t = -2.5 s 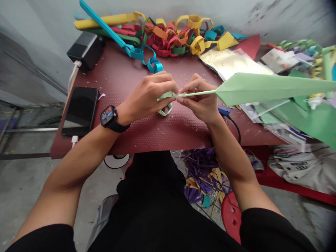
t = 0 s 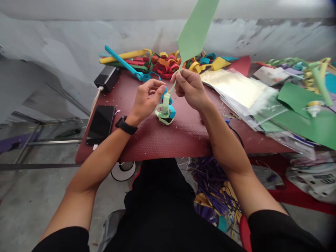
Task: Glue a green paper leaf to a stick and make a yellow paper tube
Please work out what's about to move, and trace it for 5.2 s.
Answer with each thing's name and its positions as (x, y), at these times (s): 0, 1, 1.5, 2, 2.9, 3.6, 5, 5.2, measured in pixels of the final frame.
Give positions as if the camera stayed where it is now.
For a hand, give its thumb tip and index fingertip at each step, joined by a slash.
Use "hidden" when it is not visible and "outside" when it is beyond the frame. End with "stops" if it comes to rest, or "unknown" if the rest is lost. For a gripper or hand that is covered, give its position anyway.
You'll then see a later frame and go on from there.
green paper leaf with stem: (195, 31) (194, 39) (202, 44) (205, 46) (214, 52) (211, 44) (235, 44) (235, 55)
blue paper chain with tube handle: (152, 78) (152, 78) (152, 78) (152, 78) (152, 78) (152, 78) (163, 89) (163, 89)
left hand: (170, 86)/(167, 89) (177, 102)/(174, 97) (175, 99)/(169, 96) (173, 99)/(168, 96) (175, 98)/(166, 98) (177, 97)/(170, 94) (165, 86)/(160, 84) (164, 92)/(161, 86)
right hand: (179, 72)/(174, 82) (177, 83)/(175, 88) (166, 96)/(169, 92) (165, 95)/(169, 92) (166, 88)/(168, 92) (171, 96)/(177, 93) (209, 53)/(205, 70) (216, 55)/(210, 71)

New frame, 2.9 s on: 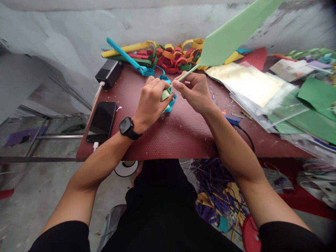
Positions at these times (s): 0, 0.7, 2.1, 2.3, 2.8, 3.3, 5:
green paper leaf with stem: (228, 39) (226, 28) (253, 31) (251, 45) (257, 51) (304, 57) (329, 36)
blue paper chain with tube handle: (156, 72) (156, 72) (167, 85) (168, 84) (164, 80) (167, 76) (159, 55)
left hand: (180, 95)/(170, 94) (183, 93)/(174, 90) (169, 81)/(164, 79) (168, 88)/(165, 82) (140, 73)/(144, 62) (141, 70)/(141, 69) (122, 25)/(116, 23)
right hand: (170, 83)/(172, 88) (175, 92)/(182, 89) (220, 43)/(215, 63) (228, 45)/(221, 64) (236, 52)/(228, 63) (280, 51)/(266, 57) (278, 36)/(264, 50)

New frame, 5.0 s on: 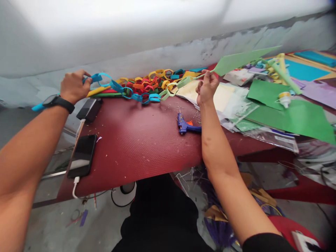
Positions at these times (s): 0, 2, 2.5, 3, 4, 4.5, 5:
green paper leaf with stem: (236, 62) (198, 81) stops
blue paper chain with tube handle: (126, 92) (143, 80) stops
right hand: (207, 65)/(203, 74) (233, 59)/(228, 62) unknown

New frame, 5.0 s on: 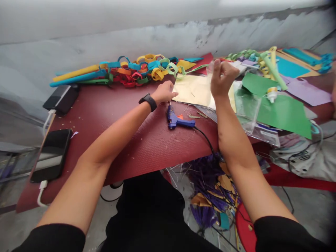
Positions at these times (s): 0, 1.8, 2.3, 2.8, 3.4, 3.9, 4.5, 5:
plastic pack of yellow paper: hidden (162, 53) hidden outside (40, 169) (36, 168) (48, 162) (54, 162)
clear plastic sleeve: (239, 102) hidden hidden (226, 84) (190, 105) stops

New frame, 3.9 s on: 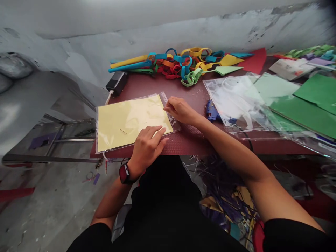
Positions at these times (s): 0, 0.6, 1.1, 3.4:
plastic pack of yellow paper: (134, 122) (132, 121) (131, 122) (113, 130)

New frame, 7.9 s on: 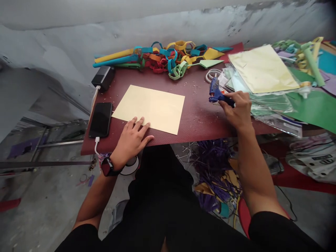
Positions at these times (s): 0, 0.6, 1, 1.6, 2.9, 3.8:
yellow paper sheet: (151, 109) (167, 108) (167, 112) (168, 105) (162, 108) (163, 108)
left hand: (151, 136)/(149, 123) (178, 146)/(177, 128) (156, 134)/(154, 138) (157, 125)/(161, 118) (154, 124)/(158, 113) (154, 124)/(158, 113)
right hand: (217, 101)/(218, 97) (191, 123)/(187, 112) (193, 138)/(187, 132) (181, 95)/(193, 99) (169, 118)/(160, 100) (169, 118)/(160, 101)

